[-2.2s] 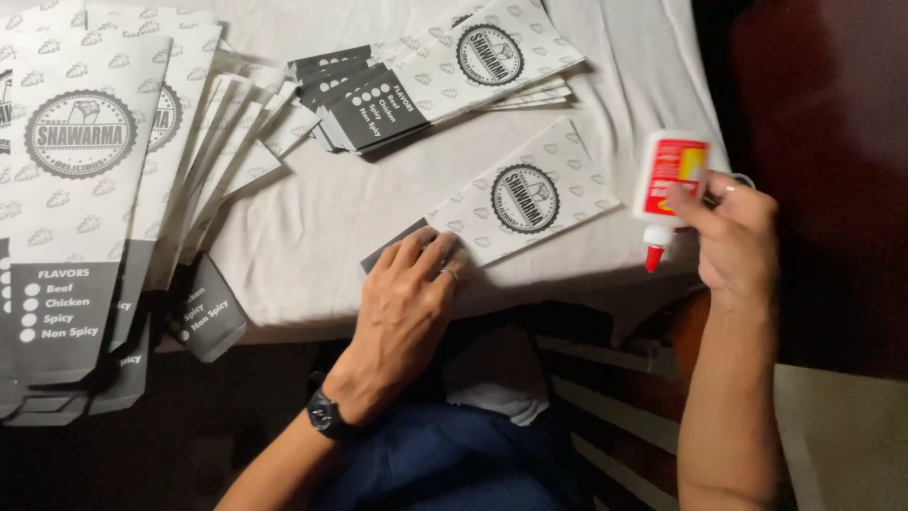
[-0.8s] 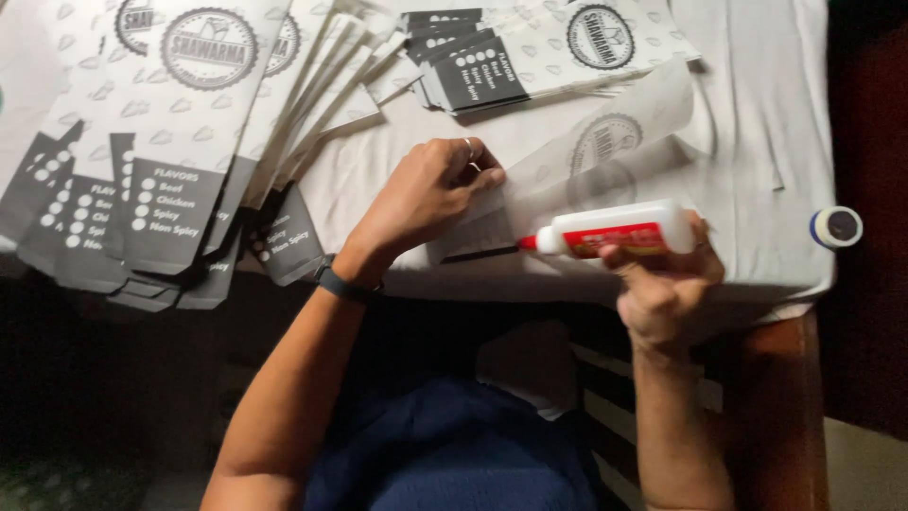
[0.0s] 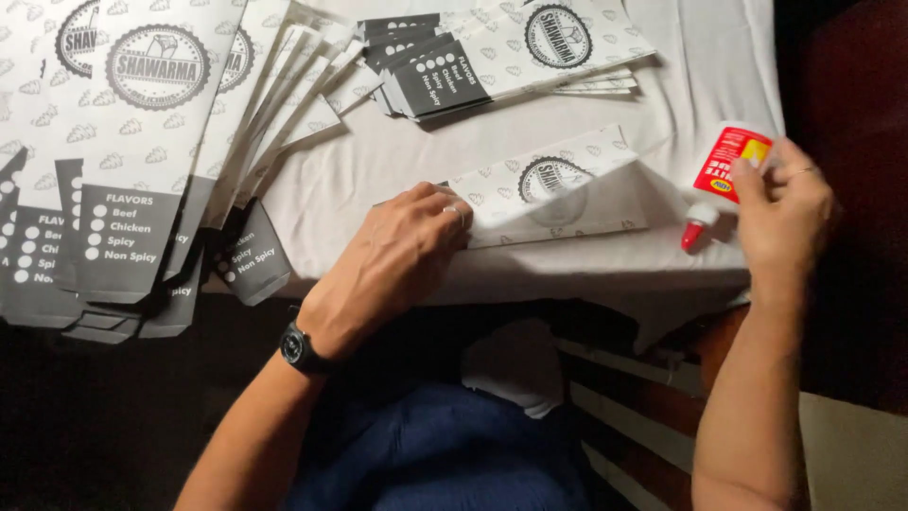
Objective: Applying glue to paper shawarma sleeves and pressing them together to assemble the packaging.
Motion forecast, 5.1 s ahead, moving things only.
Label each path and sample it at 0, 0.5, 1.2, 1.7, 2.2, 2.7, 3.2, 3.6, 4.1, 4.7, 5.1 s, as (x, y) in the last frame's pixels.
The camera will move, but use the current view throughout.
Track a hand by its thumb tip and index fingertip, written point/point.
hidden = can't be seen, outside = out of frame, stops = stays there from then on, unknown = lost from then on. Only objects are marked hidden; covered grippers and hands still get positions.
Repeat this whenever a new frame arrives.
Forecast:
white glue bottle with red label: (729, 176) (735, 159) (735, 159) (735, 159) (735, 159) (735, 159) (735, 159) (735, 159) (807, 165) (741, 202) (740, 201)
printed paper shawarma sleeve: (528, 199) (511, 199) (511, 201) (511, 203) (512, 204) (514, 200) (473, 236) (173, 132) (162, 149) stops
printed paper shawarma sleeve: (515, 53) (515, 53) (515, 53) (515, 53) (515, 53) (515, 53) (542, 80) (540, 184) stops
left hand: (458, 226)/(450, 247) (423, 249)/(450, 251) (452, 246)/(446, 250) (458, 241)/(453, 229) (470, 224)/(448, 170) (467, 250)/(333, 181) (413, 262)/(421, 199) (114, 132)/(58, 96) (495, 220)/(501, 212) (465, 172)/(464, 184) (476, 171)/(469, 178)
right hand: (739, 164)/(751, 169) (616, 225)/(612, 222) (613, 216)/(617, 221) (608, 238)/(603, 129) (611, 237)/(609, 130) (624, 215)/(608, 131) (588, 94)/(549, 92) (702, 170)/(705, 159) (775, 193)/(796, 188) (714, 208)/(752, 221) (733, 211)/(794, 238)

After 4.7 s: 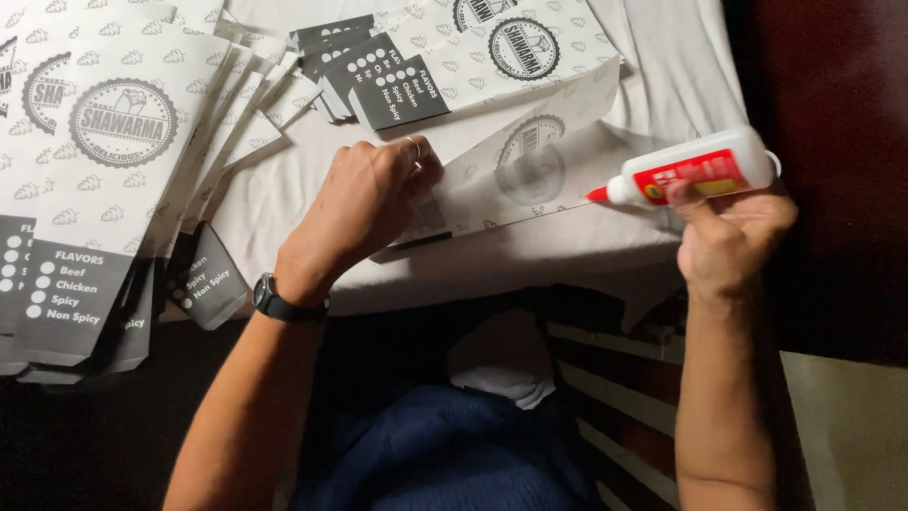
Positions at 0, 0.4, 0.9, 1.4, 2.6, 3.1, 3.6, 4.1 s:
white glue bottle with red label: (691, 172) (695, 171) (469, 219) (680, 152) (680, 215) stops
printed paper shawarma sleeve: (499, 182) (494, 178) (504, 161) (496, 180) (484, 185) (488, 184) (479, 187) (483, 191)
left hand: (414, 173)/(414, 185) (425, 170)/(420, 178) (432, 168)/(430, 166) (451, 238)/(447, 229) (426, 234)/(429, 243) (433, 232)/(422, 220) (556, 190)/(522, 134) (404, 244)/(356, 189)
right hand: (671, 180)/(711, 189) (693, 181)/(756, 201) (452, 243)/(484, 221) (682, 129)/(732, 110) (595, 193)/(591, 195) (596, 207)/(574, 101) stops

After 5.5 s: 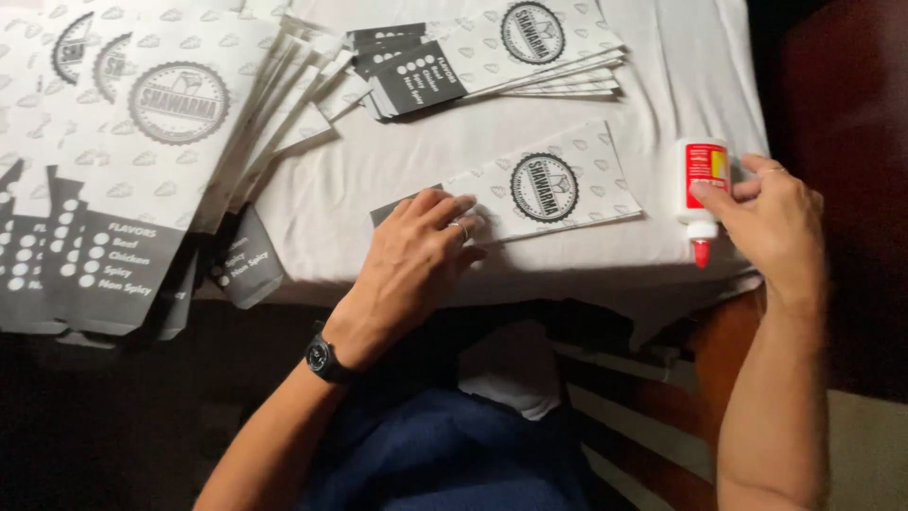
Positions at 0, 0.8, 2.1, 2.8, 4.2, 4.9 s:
white glue bottle with red label: (704, 185) (706, 191) (698, 169) (667, 223) stops
left hand: (483, 251)/(480, 226) (422, 187)/(433, 194) (475, 256)/(467, 236) (441, 242)/(444, 250) (462, 247)/(439, 251) (423, 242)/(384, 194)
right hand: (699, 193)/(729, 198) (693, 202)/(761, 199) (702, 154)/(750, 139) (606, 218)/(601, 217) (609, 226)/(584, 122) (612, 218)/(585, 118)

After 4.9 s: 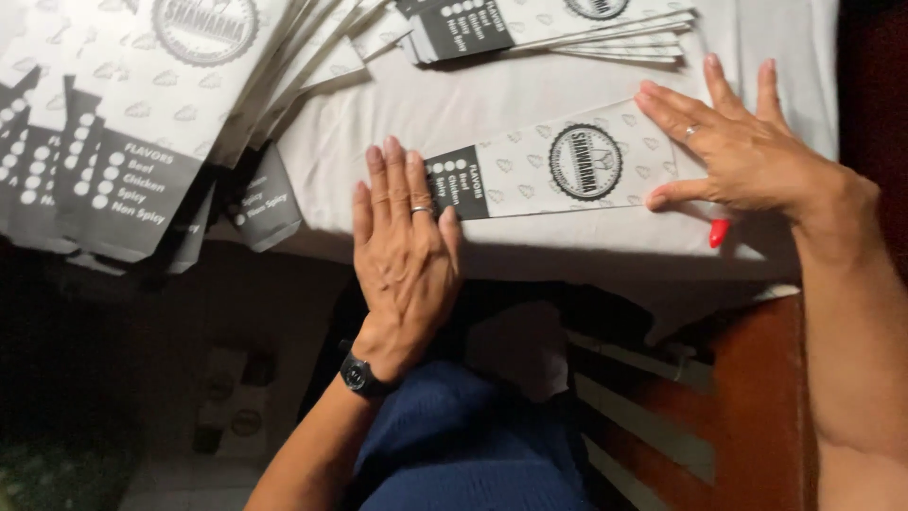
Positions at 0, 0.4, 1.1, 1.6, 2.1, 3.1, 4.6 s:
white glue bottle with red label: (721, 221) (721, 221) (721, 221) (721, 221) (740, 167) (799, 215) (762, 191)
printed paper shawarma sleeve: (536, 169) (541, 170) (532, 182) (136, 67) (146, 73) stops
printed paper shawarma sleeve: (546, 14) (546, 14) (547, 1) (545, 179) (552, 187) (558, 175) (556, 190)
left hand: (450, 209)/(414, 153) (459, 216)/(409, 154) (503, 232)/(530, 187) (83, 80)/(6, 30) (501, 237)/(501, 208) (475, 154)/(457, 168) (505, 221)/(512, 215)
right hand: (652, 206)/(639, 93) (677, 207)/(650, 89) (613, 54)/(591, 6) (578, 207)/(570, 193) (742, 175)/(778, 147) (794, 221)/(874, 242) (771, 181)/(836, 153)

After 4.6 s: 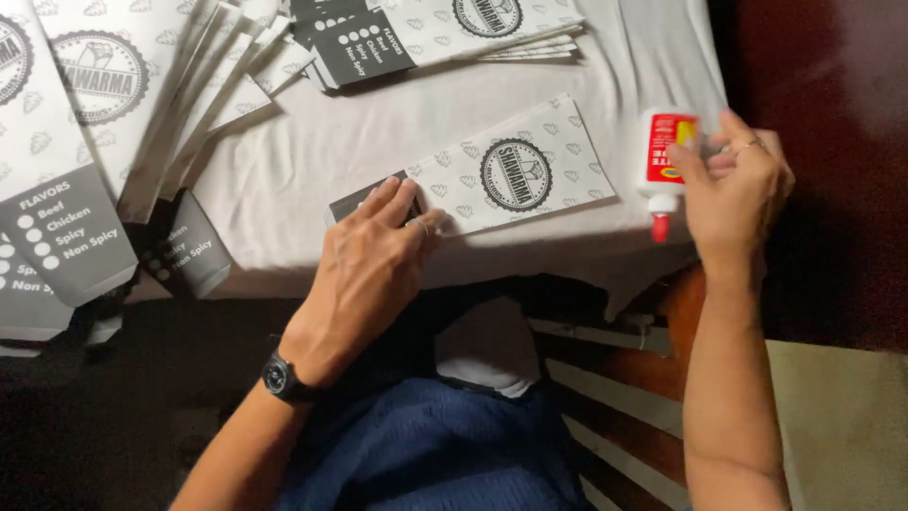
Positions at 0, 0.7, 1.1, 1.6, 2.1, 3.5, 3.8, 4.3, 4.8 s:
white glue bottle with red label: (667, 159) (669, 147) (669, 147) (669, 147) (669, 147) (668, 168) (696, 164) (480, 208) (656, 134)
printed paper shawarma sleeve: (475, 189) (468, 190) (471, 188) (478, 186) (107, 123) outside stops
printed paper shawarma sleeve: (447, 26) (447, 26) (447, 26) (447, 26) (470, 181) (479, 177) (480, 172) (487, 147) (478, 179)
left hand: (435, 226)/(441, 219) (450, 236)/(437, 224) (386, 246)/(390, 198) (455, 244)/(473, 197) (9, 124)/outside (396, 163)/(388, 181) (398, 158)/(382, 175) (396, 148)/(356, 167) (432, 196)/(408, 215)
right hand: (675, 148)/(722, 114) (538, 218)/(523, 168) (562, 215)/(536, 123) (582, 207)/(547, 115) (553, 204)/(535, 163) (658, 175)/(710, 159) (690, 172)/(775, 155) (514, 225)/(512, 213) (669, 124)/(711, 116)

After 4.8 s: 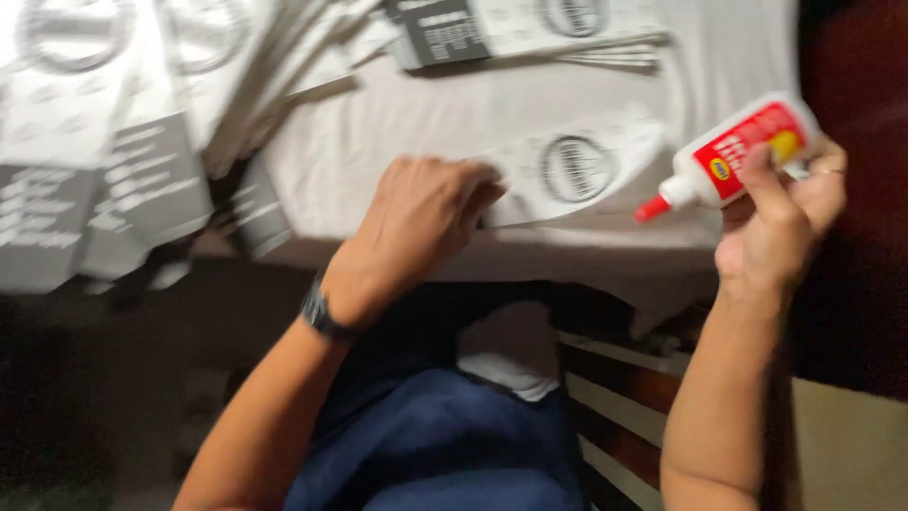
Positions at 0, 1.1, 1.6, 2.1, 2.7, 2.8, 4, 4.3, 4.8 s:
white glue bottle with red label: (738, 153) (742, 171) (742, 171) (742, 171) (742, 171) (742, 171) (739, 183) (714, 188) (815, 154)
printed paper shawarma sleeve: (539, 176) (531, 176) (530, 177) (540, 175) (533, 176) (533, 176) (101, 88) stops
printed paper shawarma sleeve: (525, 20) (525, 20) (525, 20) (525, 20) (525, 20) (525, 20) (548, 136) (539, 145) (544, 144)
left hand: (500, 187)/(472, 202) (517, 205)/(499, 179) (496, 213)/(487, 169) (563, 193)/(536, 131) (509, 252)/(412, 143) (521, 256)/(523, 183) (508, 190)/(514, 155) (498, 180)/(506, 174) (469, 125)/(464, 146)
right hand: (752, 145)/(796, 142) (573, 178)/(580, 129) (592, 186)/(602, 117) (585, 185)/(606, 115) (574, 195)/(611, 112) (575, 188)/(609, 106) (729, 176)/(779, 154) (738, 187)/(763, 177) (780, 165)/(808, 165)

